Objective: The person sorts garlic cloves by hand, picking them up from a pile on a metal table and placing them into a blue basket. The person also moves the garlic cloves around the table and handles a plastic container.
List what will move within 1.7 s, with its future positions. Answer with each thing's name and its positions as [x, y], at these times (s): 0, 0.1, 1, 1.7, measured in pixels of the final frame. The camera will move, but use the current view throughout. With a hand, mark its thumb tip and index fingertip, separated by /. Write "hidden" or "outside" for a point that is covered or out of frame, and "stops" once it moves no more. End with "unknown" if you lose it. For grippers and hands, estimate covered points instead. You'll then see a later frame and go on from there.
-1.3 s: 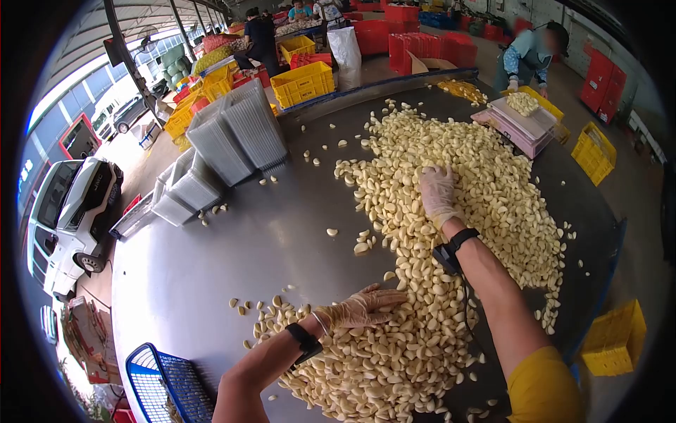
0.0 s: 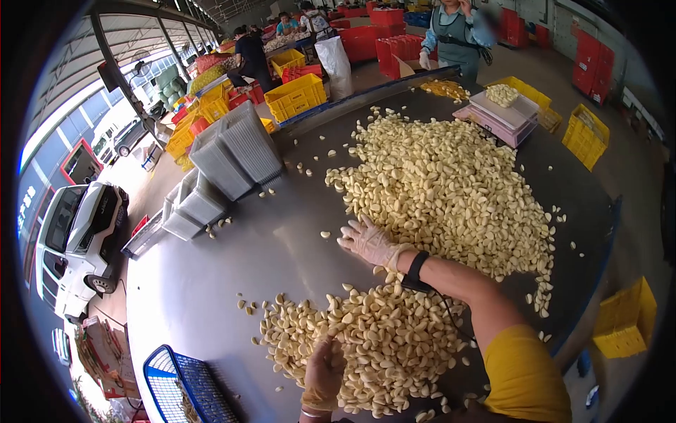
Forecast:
pile of peeled garlic cloves: [417, 243] [417, 247] [421, 253] [446, 254]
left hand: [326, 340]/[333, 336] [294, 346]/[300, 337] outside/[289, 408] outside
right hand: [354, 246]/[341, 237] [377, 214]/[367, 206] [468, 283]/[465, 252] [513, 331]/[494, 321]

